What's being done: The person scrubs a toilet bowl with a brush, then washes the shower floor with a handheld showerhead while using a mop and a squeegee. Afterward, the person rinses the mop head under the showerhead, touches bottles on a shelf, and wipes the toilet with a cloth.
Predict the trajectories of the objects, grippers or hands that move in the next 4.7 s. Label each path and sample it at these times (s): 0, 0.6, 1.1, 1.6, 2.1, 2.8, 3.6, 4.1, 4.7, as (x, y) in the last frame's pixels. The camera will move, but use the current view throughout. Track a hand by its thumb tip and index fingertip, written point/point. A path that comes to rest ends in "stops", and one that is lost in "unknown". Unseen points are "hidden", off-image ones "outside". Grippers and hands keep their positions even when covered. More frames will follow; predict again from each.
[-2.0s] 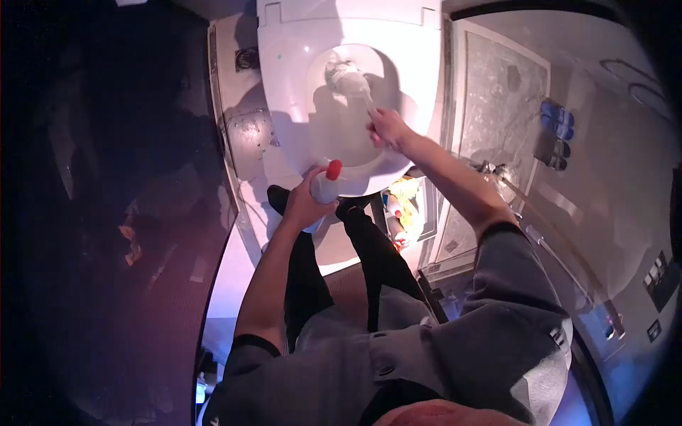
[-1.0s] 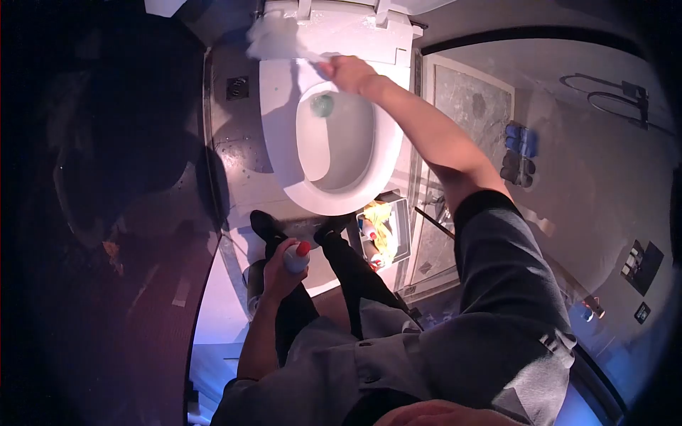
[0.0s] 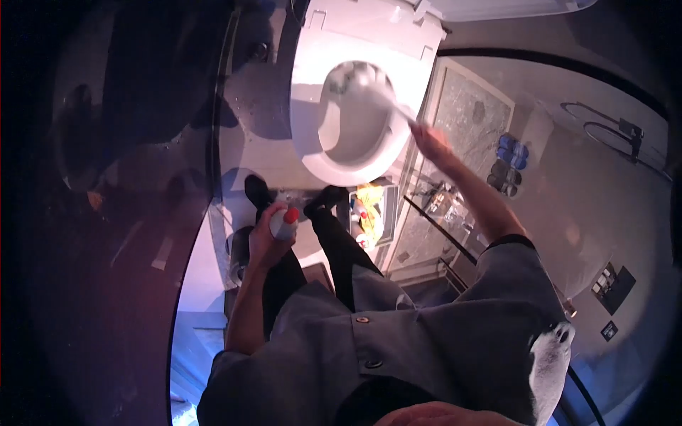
white toilet brush: (380, 96) (410, 100) (388, 143) (421, 68) (327, 141) (428, 107) (448, 130) (402, 142) (343, 83)
white cleaner bottle with red cap: (282, 225) (280, 231) (287, 234) (278, 233) (289, 224) (290, 218) (322, 202) outside (269, 239)
white toilet seat: (355, 109) (355, 109) (355, 109) (355, 109) (355, 109) (355, 109) (367, 115) (441, 27) (411, 83)
left hand: (294, 234)/(281, 207) (291, 240)/(278, 211) (296, 243)/(284, 215) (289, 242)/(276, 214) (299, 233)/(287, 204) (299, 227)/(287, 200) (333, 205)/(318, 178) (447, 1)/outside (283, 237)/(257, 212)
right hand: (409, 124)/(416, 130) (442, 130)/(448, 126) (418, 159)/(419, 159) (453, 92)/(461, 96) (365, 164)/(373, 164) (458, 132)/(462, 135) (450, 171)/(452, 164) (416, 205)/(417, 191) (347, 104)/(344, 107)

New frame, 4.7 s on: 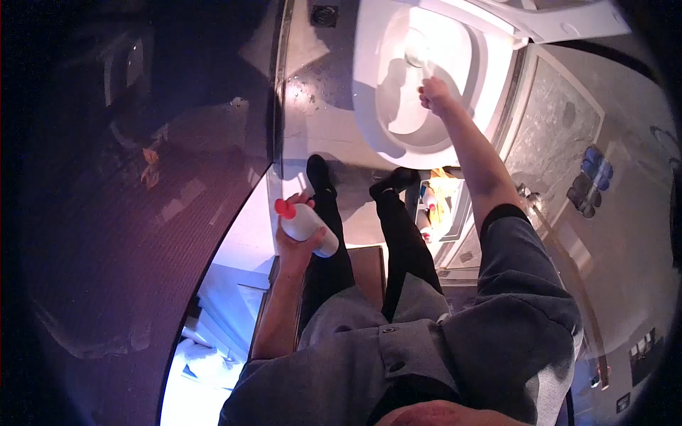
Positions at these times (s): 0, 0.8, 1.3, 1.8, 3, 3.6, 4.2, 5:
white toilet brush: (420, 55) (351, 85) (344, 110) (338, 135) (466, 229) (342, 207) stops
white cleaner bottle with red cap: (307, 228) (334, 196) (360, 195) (360, 197) (437, 265) (442, 228) (420, 253) (420, 253)
gray cleaning caddy with supplies: (441, 207) (441, 207) (441, 207) (441, 207) (441, 207) (448, 219) (435, 264) (421, 305)
left hand: (324, 228)/(299, 195) (351, 200)/(334, 183) (373, 203)/(360, 182) (372, 206)/(360, 185) (424, 265)/(442, 257) (432, 228)/(442, 224) (331, 270)/(347, 244) (398, 259)/(414, 233)
right hand: (423, 79)/(420, 83) (354, 107)/(357, 113) (444, 165)/(447, 169) (379, 145)/(385, 143) (449, 259)/(444, 261) (443, 222)/(447, 219) (424, 266)/(425, 264) (413, 309)/(414, 305)

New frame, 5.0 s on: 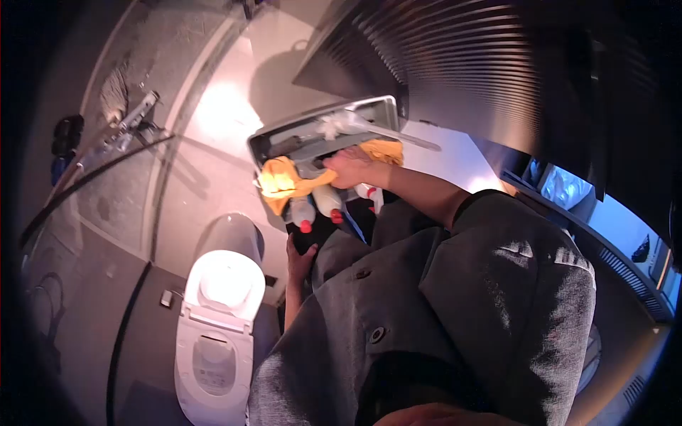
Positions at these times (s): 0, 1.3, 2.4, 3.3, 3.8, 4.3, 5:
gray cleaning caddy with supplies: (328, 160) (309, 120) stops
string mop with wooden handle: hidden (82, 176) (82, 176) (82, 176) (90, 207) hidden (73, 290)
left hand: (315, 247)/(294, 235) (301, 247)/(272, 220) (85, 177)/(87, 166) (33, 217)/(46, 209) (36, 248)/(39, 240) unknown
right hand: (335, 182)/(334, 173) (307, 136)/(308, 125) (260, 91)/(260, 96) (103, 18)/(106, 19) unknown

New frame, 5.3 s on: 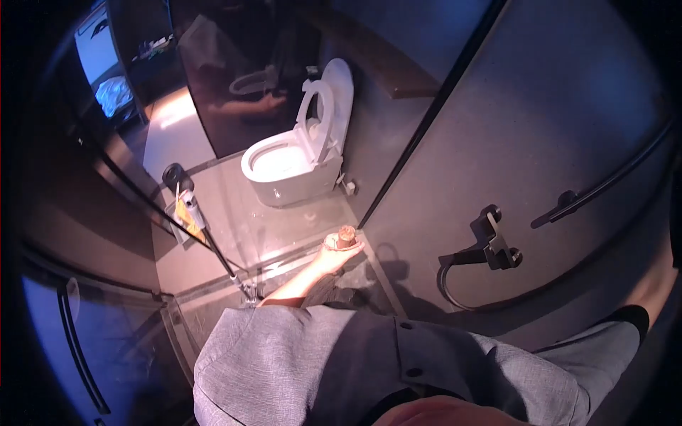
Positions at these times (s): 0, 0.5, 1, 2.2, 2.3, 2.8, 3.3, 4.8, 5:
string mop with wooden handle: (344, 241) (349, 255) (419, 261) (223, 323) (210, 335) (235, 364) (228, 369) (252, 343) (259, 339)
gray handheld showerhead: (656, 155) (582, 241) (493, 297) (538, 119) (490, 64) (324, 86) (434, 128) (395, 196) (347, 217)
left hand: (363, 245)/(351, 250) (368, 257)/(361, 258) (454, 252)/(456, 241) (230, 319)/(223, 322) (212, 334)/(205, 334) (185, 386)/(183, 381) (178, 394)/(180, 399) (225, 403)/(218, 395) (241, 392)/(235, 385)

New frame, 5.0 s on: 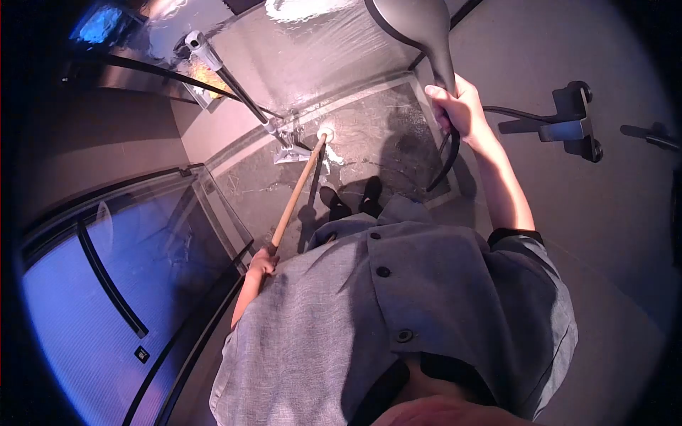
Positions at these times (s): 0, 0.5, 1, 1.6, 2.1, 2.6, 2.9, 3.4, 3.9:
string mop with wooden handle: (297, 192) (306, 180) (304, 200) (263, 214) (271, 184) (284, 195) (287, 198) (286, 199) (381, 213)
gray handheld showerhead: (426, 32) (498, 87) (480, 103) (454, 110) (465, 125) (457, 134) (452, 139) (448, 149) (466, 147)
left hand: (278, 259)/(270, 252) (298, 226)/(296, 229) (273, 280)/(267, 267) (208, 306)/(199, 295) (254, 181)/(256, 189) (265, 200)/(267, 206) (249, 206)/(254, 210) (241, 205)/(250, 200) (185, 239)/(304, 213)
right hand: (432, 87)/(437, 90) (481, 130)/(485, 137) (471, 150)/(474, 157) (441, 153)/(448, 156) (445, 164)/(452, 169) (441, 178)/(445, 182) (439, 180)/(444, 181) (437, 190)/(441, 190) (451, 189)/(455, 193)

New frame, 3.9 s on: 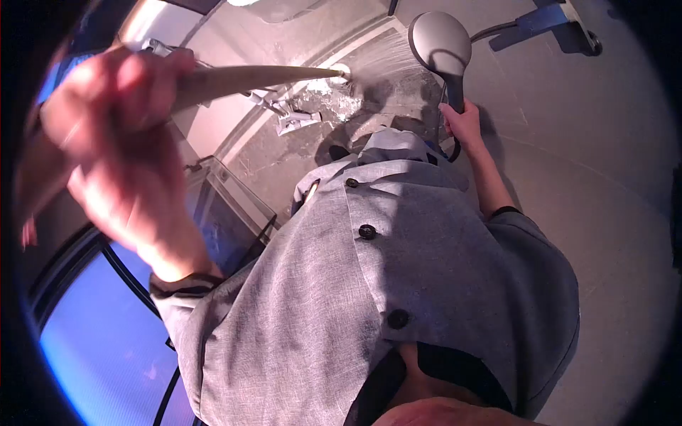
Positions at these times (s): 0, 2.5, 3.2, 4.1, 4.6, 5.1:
string mop with wooden handle: (229, 80) (265, 105) (271, 153) (295, 147) (279, 179) (308, 165)
gray handheld showerhead: (445, 58) (426, 57) (430, 57) (448, 74) (462, 91) (473, 87)
left hand: (62, 125)/(114, 87) (264, 94)/(263, 104) (274, 158)/(279, 149) (284, 185)/(280, 188) (261, 227)/(261, 228) (304, 193)/(298, 192)
right hand: (442, 105)/(448, 109) (427, 103)/(435, 107) (428, 105)/(435, 107) (436, 116)/(442, 120) (439, 131)/(443, 138) (448, 110)/(450, 113)

